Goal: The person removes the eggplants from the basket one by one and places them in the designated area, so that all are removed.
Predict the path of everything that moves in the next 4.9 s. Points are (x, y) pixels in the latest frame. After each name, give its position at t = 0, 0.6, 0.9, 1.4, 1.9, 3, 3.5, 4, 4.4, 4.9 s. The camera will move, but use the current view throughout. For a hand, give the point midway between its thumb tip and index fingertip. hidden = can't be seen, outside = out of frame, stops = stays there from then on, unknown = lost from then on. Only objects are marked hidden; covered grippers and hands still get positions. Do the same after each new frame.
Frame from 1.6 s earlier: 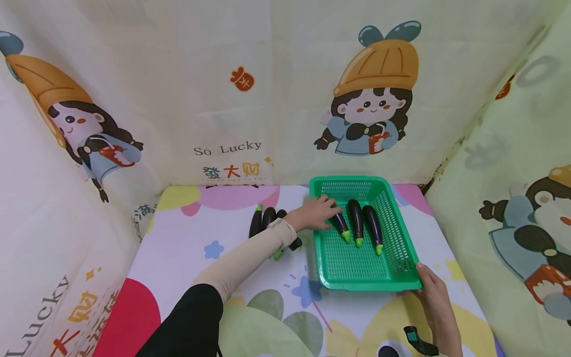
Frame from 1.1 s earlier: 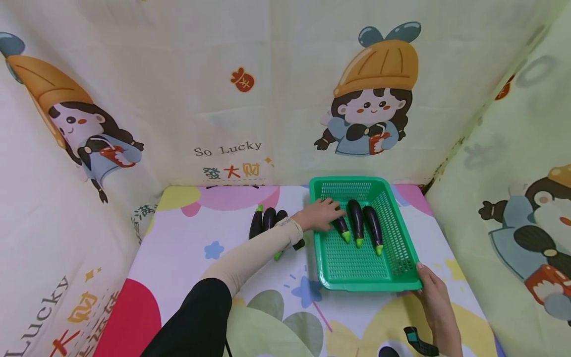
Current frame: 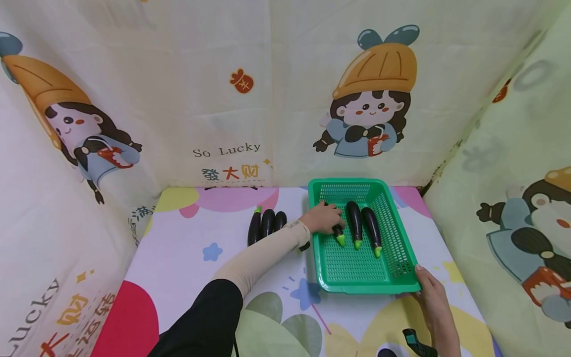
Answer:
purple eggplant with green stem: (337, 228) (335, 229) (340, 229) (343, 227) (346, 223) (315, 211) (279, 212) (251, 217) (241, 223) (240, 229)
left hand: (340, 230) (341, 234) (348, 232) (351, 229) (355, 223) (317, 194) (282, 199) (252, 203) (238, 211) (237, 218)

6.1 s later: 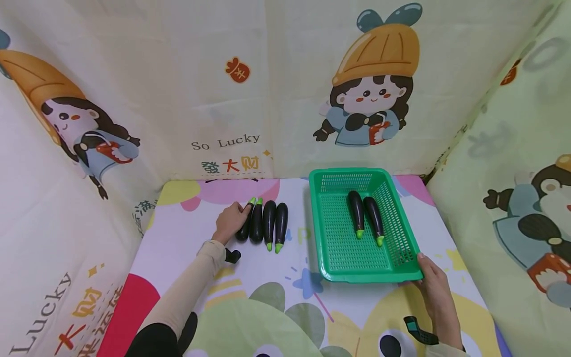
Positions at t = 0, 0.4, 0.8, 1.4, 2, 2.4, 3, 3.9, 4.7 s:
purple eggplant with green stem: (357, 212) (357, 212) (357, 212) (357, 212) (357, 212) (357, 212) (357, 212) (359, 217) (367, 221)
left hand: (243, 211) (244, 211) (250, 204) (279, 195) (324, 191) (353, 197) (368, 207) (366, 219) (374, 225)

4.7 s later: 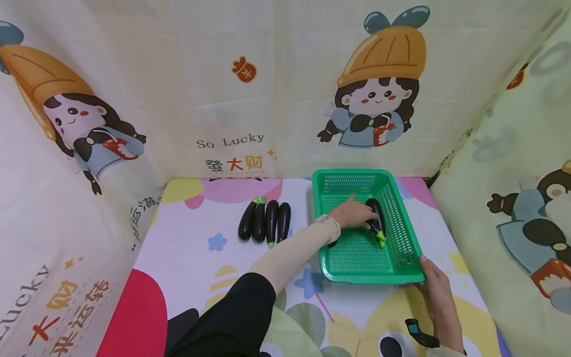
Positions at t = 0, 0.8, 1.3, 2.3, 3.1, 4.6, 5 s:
purple eggplant with green stem: (369, 222) (372, 217) (369, 216) (296, 199) (249, 200) (233, 215) (234, 215)
left hand: (377, 227) (386, 215) (380, 207) (300, 184) (248, 187) (231, 203) (233, 204)

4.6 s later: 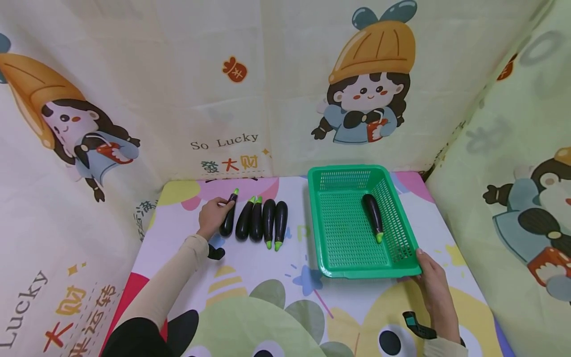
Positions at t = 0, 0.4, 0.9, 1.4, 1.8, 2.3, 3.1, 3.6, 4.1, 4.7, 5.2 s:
left hand: (227, 204) (229, 205) (231, 206) (231, 203) (239, 198) (275, 198) (346, 196) (366, 193) (369, 205) (375, 209) (374, 209)

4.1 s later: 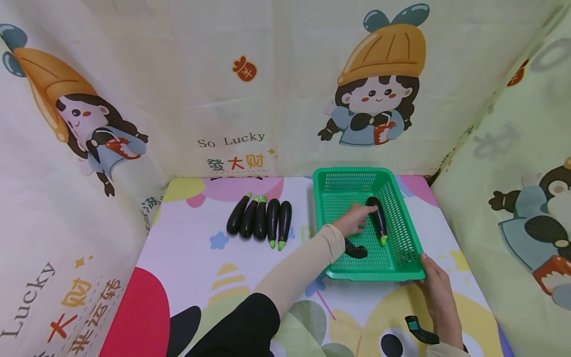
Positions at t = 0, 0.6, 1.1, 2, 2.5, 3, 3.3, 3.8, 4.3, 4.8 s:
purple eggplant with green stem: (377, 219) (378, 218) (380, 219) (377, 218) (376, 213) (372, 207) (364, 205) (332, 195) (292, 190) (252, 190)
left hand: (374, 208) (379, 212) (379, 212) (381, 213) (383, 210) (378, 207) (368, 202) (332, 192) (294, 190) (251, 190)

